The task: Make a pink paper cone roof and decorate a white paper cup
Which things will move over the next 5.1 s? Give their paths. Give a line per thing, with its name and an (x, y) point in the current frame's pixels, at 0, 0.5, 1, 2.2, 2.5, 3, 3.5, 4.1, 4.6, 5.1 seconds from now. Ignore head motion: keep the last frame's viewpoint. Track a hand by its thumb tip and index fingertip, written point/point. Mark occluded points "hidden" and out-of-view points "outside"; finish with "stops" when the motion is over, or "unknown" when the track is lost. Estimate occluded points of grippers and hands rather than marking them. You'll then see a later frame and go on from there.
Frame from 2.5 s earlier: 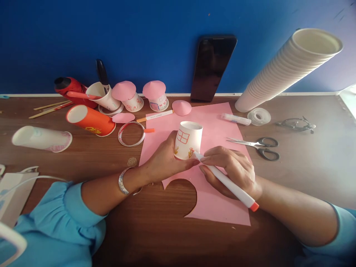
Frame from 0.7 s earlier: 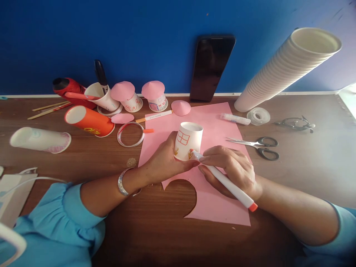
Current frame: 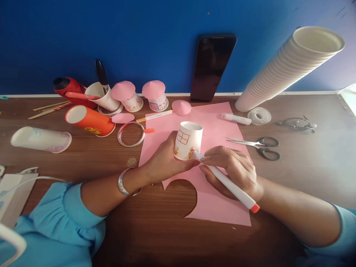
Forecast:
white paper cup with drawn windows and flowers: (189, 141) (188, 141) (188, 141) (187, 139) (187, 139) (188, 140) (182, 134) (185, 137) stops
white marker with red tip and end: (227, 181) (230, 182) (227, 180) (227, 183) (226, 183) (225, 182) (230, 180) stops
left hand: (203, 162)/(189, 142) (203, 162)/(188, 142) (204, 162)/(188, 142) (199, 161)/(188, 140) (200, 162)/(189, 140) (200, 162)/(190, 142) (196, 154)/(190, 138) (188, 156)/(191, 136) (188, 157)/(193, 136) (188, 160)/(194, 137)
right hand: (205, 162)/(203, 165) (207, 164)/(205, 168) (205, 162)/(205, 163) (205, 168)/(204, 170) (204, 165)/(203, 167) (203, 165)/(201, 166) (207, 166)/(207, 163) (209, 165)/(211, 162) (210, 163)/(209, 163) (208, 164)/(207, 162)

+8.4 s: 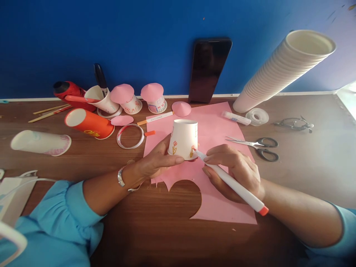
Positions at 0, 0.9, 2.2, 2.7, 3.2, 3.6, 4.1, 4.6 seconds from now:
white paper cup with drawn windows and flowers: (184, 139) hidden (185, 140) (184, 140) (183, 139) (183, 137) (191, 146) (189, 147)
white marker with red tip and end: (231, 182) (229, 182) (230, 181) (230, 179) (236, 177) (223, 153) (222, 147) (214, 152)
right hand: (207, 165)/(206, 164) (205, 166)/(205, 167) (205, 165)/(204, 164) (206, 163)/(206, 162) (213, 167)/(210, 160) (202, 157)/(207, 146) (196, 162)/(206, 140) (195, 162)/(198, 140)

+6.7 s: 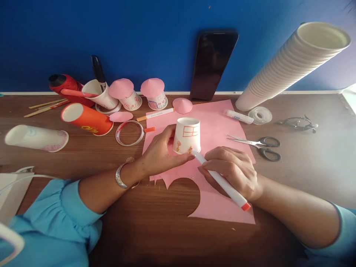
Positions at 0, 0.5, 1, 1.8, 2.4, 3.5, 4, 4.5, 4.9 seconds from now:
white paper cup with drawn windows and flowers: (187, 136) (188, 136) (188, 136) (187, 136) (187, 136) (187, 136) (185, 133) (191, 136) (198, 147)
white marker with red tip and end: (221, 180) (220, 181) (221, 180) (222, 178) (221, 178) (223, 182) (222, 135) (221, 137) (225, 143)
left hand: (194, 155)/(185, 131) (194, 155)/(186, 131) (195, 155)/(185, 131) (195, 156)/(185, 132) (194, 155)/(184, 132) (194, 156)/(185, 131) (193, 155)/(182, 125) (191, 160)/(187, 125) (201, 186)/(202, 143)
right hand: (205, 168)/(203, 170) (205, 168)/(201, 171) (205, 166)/(202, 169) (206, 164)/(204, 168) (206, 164)/(203, 169) (205, 168)/(204, 171) (205, 146)/(208, 131) (201, 153)/(209, 136) (213, 146)/(209, 141)

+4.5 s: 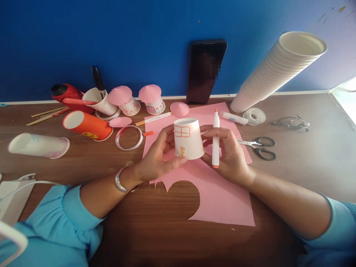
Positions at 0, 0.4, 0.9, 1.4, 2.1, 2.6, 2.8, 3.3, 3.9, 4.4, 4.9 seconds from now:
white paper cup with drawn windows and flowers: (188, 139) (195, 149) (184, 140) (180, 139) stops
white marker with red tip and end: (216, 139) (220, 144) (209, 146) (225, 169) (217, 183) stops
left hand: (188, 161)/(184, 128) (199, 186)/(198, 144) (192, 163)/(185, 130) (191, 159)/(183, 133) stops
right hand: (198, 154)/(204, 138) (210, 148)/(205, 143) (197, 157)/(196, 145) (208, 170)/(197, 152) (201, 170)/(197, 171) stops

